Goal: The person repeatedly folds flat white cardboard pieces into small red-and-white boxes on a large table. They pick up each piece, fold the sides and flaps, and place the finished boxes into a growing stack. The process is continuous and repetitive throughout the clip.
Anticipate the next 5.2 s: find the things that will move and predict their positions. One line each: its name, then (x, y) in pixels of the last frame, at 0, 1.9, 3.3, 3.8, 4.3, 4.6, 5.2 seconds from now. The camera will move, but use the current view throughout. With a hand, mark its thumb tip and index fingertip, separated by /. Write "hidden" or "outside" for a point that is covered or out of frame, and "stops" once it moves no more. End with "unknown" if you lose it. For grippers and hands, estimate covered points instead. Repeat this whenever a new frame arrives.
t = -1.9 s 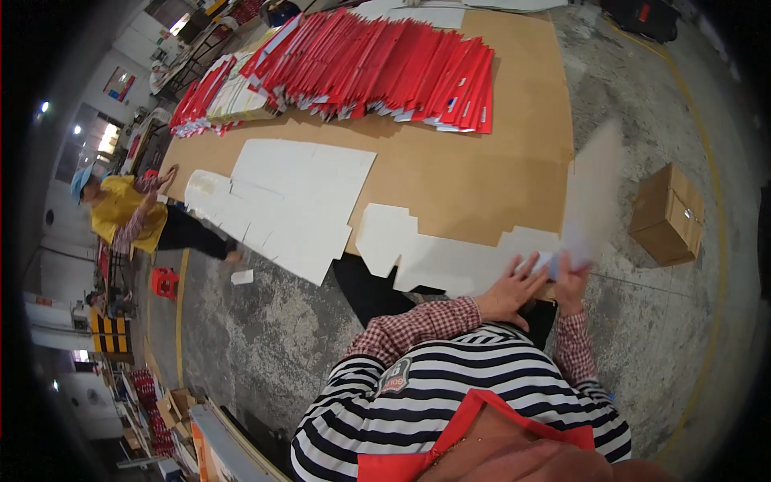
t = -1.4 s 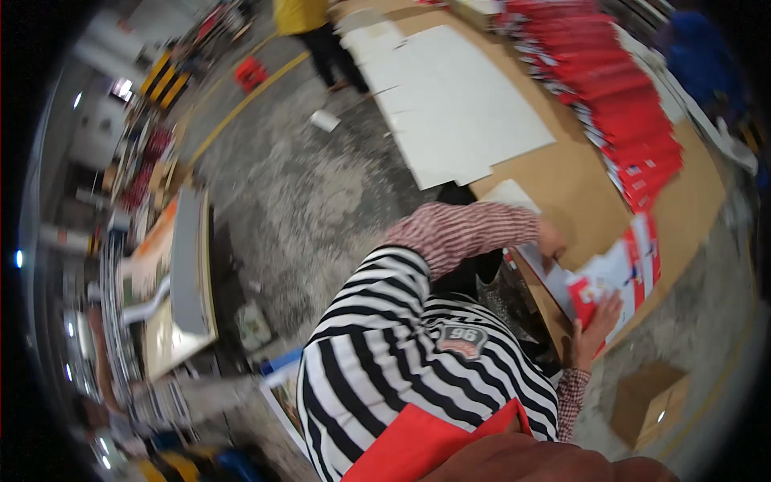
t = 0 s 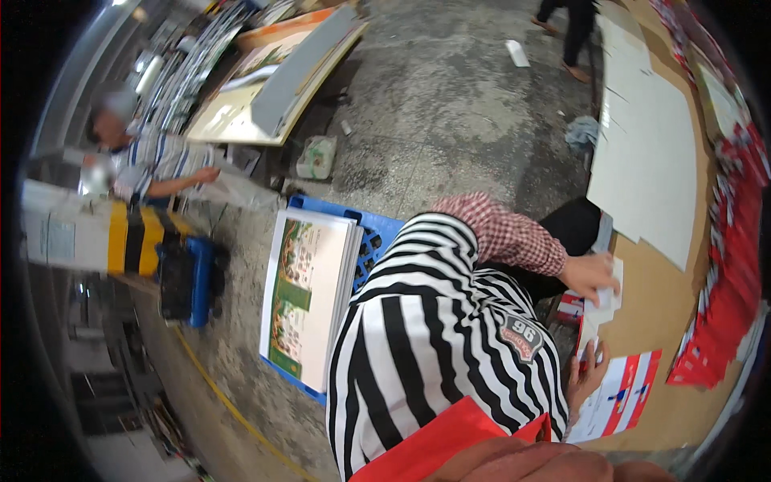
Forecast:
red-and-white cardboard box blank: (612, 376) (605, 394) hidden hidden hidden hidden hidden
red-and-white cardboard box blank: (644, 157) (644, 157) (648, 152) (662, 209) (596, 367) (600, 363) (603, 365)
left hand: (591, 308)/(612, 294) (592, 352)/(615, 356) (605, 209)/(619, 191) (641, 257)/(644, 264) (562, 363)/(575, 377) (576, 376)/(589, 381) (593, 349)/(614, 342)
right hand: (576, 360)/(593, 342) (569, 419)/(580, 424) (637, 401)/(635, 398) (619, 399)/(642, 402) (524, 441)/(537, 443) (558, 435)/(570, 443) (564, 404)/(578, 399)

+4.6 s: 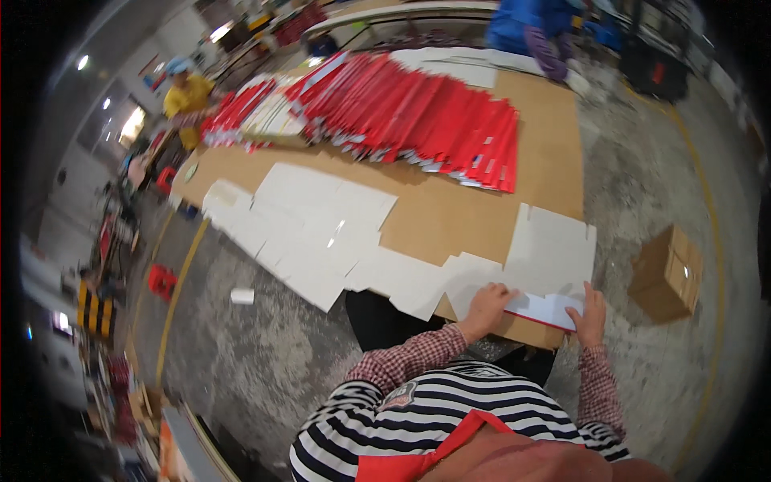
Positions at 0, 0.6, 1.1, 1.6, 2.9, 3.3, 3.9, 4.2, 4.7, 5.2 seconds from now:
red-and-white cardboard box blank: (500, 280) (491, 282) (479, 284) (477, 266) (505, 279) (507, 269) (509, 274) (511, 283) (517, 283) (524, 276)
left hand: (506, 311)/(512, 295) (477, 299)/(469, 279) (492, 306)/(479, 275) (515, 299)/(502, 268) (457, 334)/(468, 314) (450, 293)/(446, 285) (404, 334)/(419, 316) (399, 309)/(383, 295) (472, 324)/(474, 277) (478, 313)/(476, 270)
right hand: (572, 310)/(582, 291) (533, 320)/(531, 303) (544, 310)/(538, 297) (553, 293)/(544, 284) (521, 316)/(511, 280) (500, 321)/(510, 287) (457, 329)/(448, 304) (464, 333)/(455, 307) (480, 334)/(472, 306) (491, 323)/(492, 289)

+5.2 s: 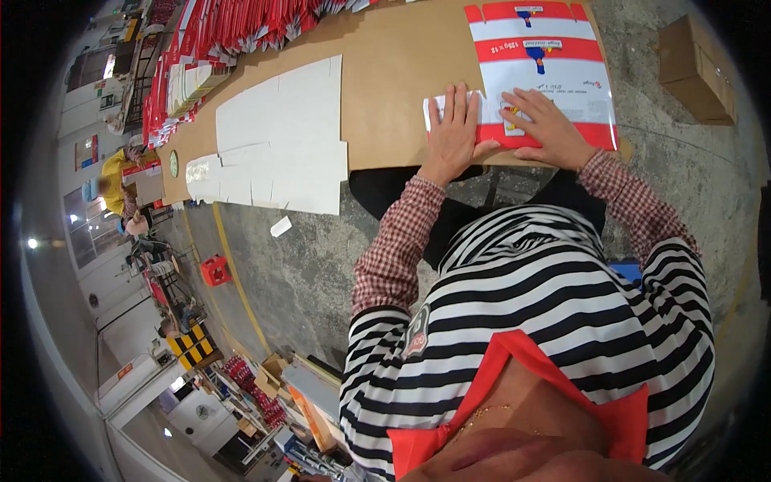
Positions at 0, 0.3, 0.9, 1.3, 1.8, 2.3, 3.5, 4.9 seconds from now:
red-and-white cardboard box blank: (536, 84) (534, 80) (565, 72) (535, 40) outside outside outside hidden
red-and-white cardboard box blank: (277, 142) (277, 142) (277, 142) (277, 142) (277, 142) (277, 142) (277, 142) (510, 92)
left hand: (498, 142)/(472, 93) (488, 109)/(473, 78) (493, 102)/(478, 73) (472, 119)/(427, 88) (461, 108)/(422, 85) (456, 119)/(429, 97) (438, 107)/(428, 96) (518, 129)/(517, 109)
right hand: (518, 150)/(503, 109) (546, 123)/(534, 103) (662, 124)/(639, 105) (608, 96)/(605, 69) outside outside outside (620, 129)/(621, 103)

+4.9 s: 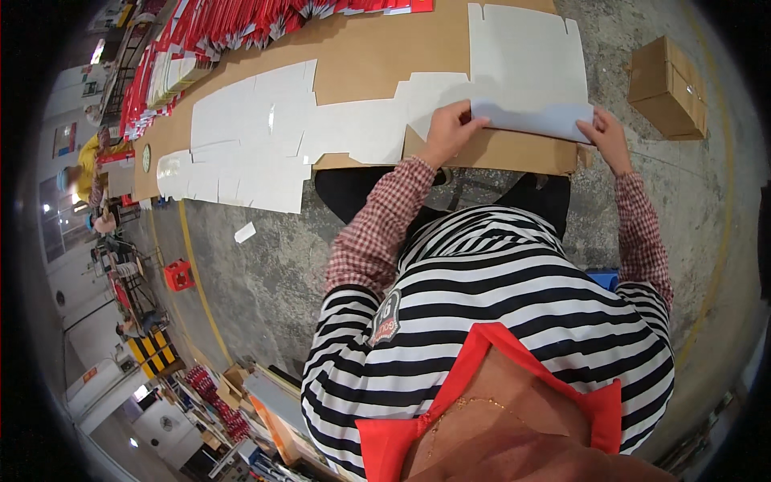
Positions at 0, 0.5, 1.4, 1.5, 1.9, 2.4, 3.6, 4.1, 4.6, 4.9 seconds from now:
red-and-white cardboard box blank: (476, 99) (487, 110) (487, 90) (493, 89) (473, 92) (472, 103) (494, 88) (494, 82) (502, 25) (479, 17)
left hand: (480, 132)/(481, 113) (444, 141)/(442, 117) (442, 172)/(446, 141) (430, 159)/(431, 142) (399, 143)/(391, 128) (417, 207)/(414, 168) (465, 153)/(435, 97) (455, 129)/(447, 99) (496, 127)/(479, 88) (410, 119)/(382, 98)
right hand: (582, 133)/(583, 110) (524, 152)/(515, 117) (515, 128)/(492, 96) (519, 121)/(504, 86) (497, 136)/(485, 113) (445, 169)/(421, 146) (493, 145)/(472, 107) (529, 117)/(527, 89) (543, 115)/(553, 91) (559, 39)/(549, 16)

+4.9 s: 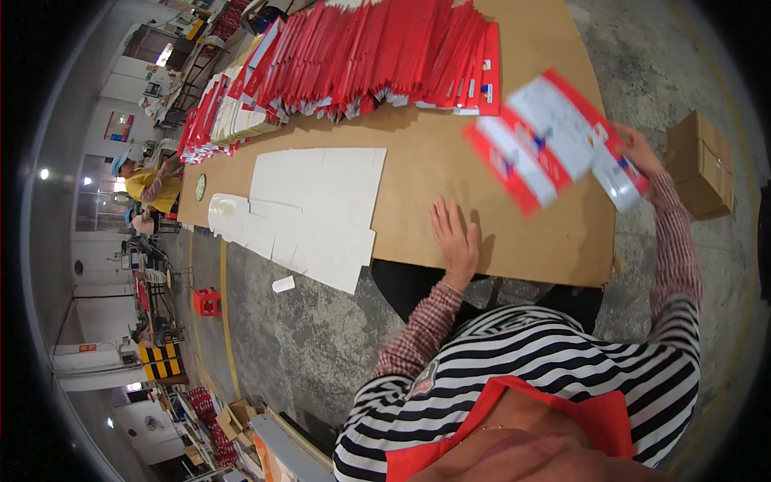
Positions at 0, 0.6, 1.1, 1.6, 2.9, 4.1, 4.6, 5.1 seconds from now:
red-and-white cardboard box blank: (552, 142) (484, 76) (484, 76) hidden hidden hidden hidden hidden
red-and-white cardboard box blank: (307, 211) (312, 206) (444, 248) (543, 219) (561, 233) (523, 216) (525, 218) (541, 205)
left hand: (473, 224)/(450, 200) (371, 268)/(346, 255) (528, 319)/(533, 285) (538, 245)/(541, 230) (570, 309)/(587, 241) (445, 292)/(452, 268) (417, 249)/(405, 246) (503, 266)/(485, 209)
right hand: (613, 146)/(606, 121) (541, 101)/(538, 95) (540, 263)/(524, 258) (624, 234)/(630, 212) (637, 227)/(663, 202) (487, 275)/(468, 251) (492, 281)/(474, 255) (526, 258)/(512, 221)

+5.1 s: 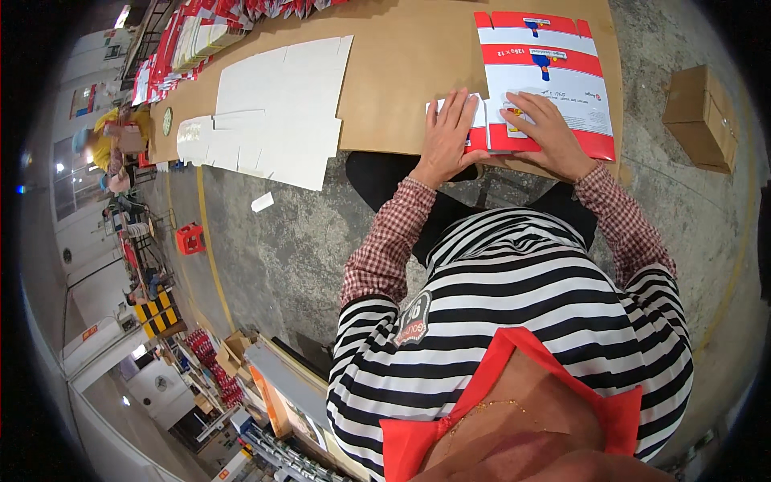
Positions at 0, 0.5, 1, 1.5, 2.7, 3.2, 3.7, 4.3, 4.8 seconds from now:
red-and-white cardboard box blank: (540, 90) (544, 90) (581, 60) outside outside stops
red-and-white cardboard box blank: (275, 114) (275, 114) (275, 114) (275, 114) (481, 136) (511, 117) (517, 110) (543, 130) (530, 86)
left hand: (495, 160)/(472, 97) (490, 135)/(490, 101) (561, 147)/(556, 107) (475, 92)/(447, 65) (525, 189)/(541, 150) (547, 152)/(549, 124) (511, 135)/(507, 118) (566, 200)/(581, 129) (468, 166)/(467, 141)
right hand: (520, 153)/(504, 109) (537, 137)/(529, 111) (569, 135)/(588, 114) outside (626, 168)/(620, 158) (615, 127)/(621, 102) (568, 149)/(562, 122) (700, 152)/(693, 125) (547, 127)/(539, 83)

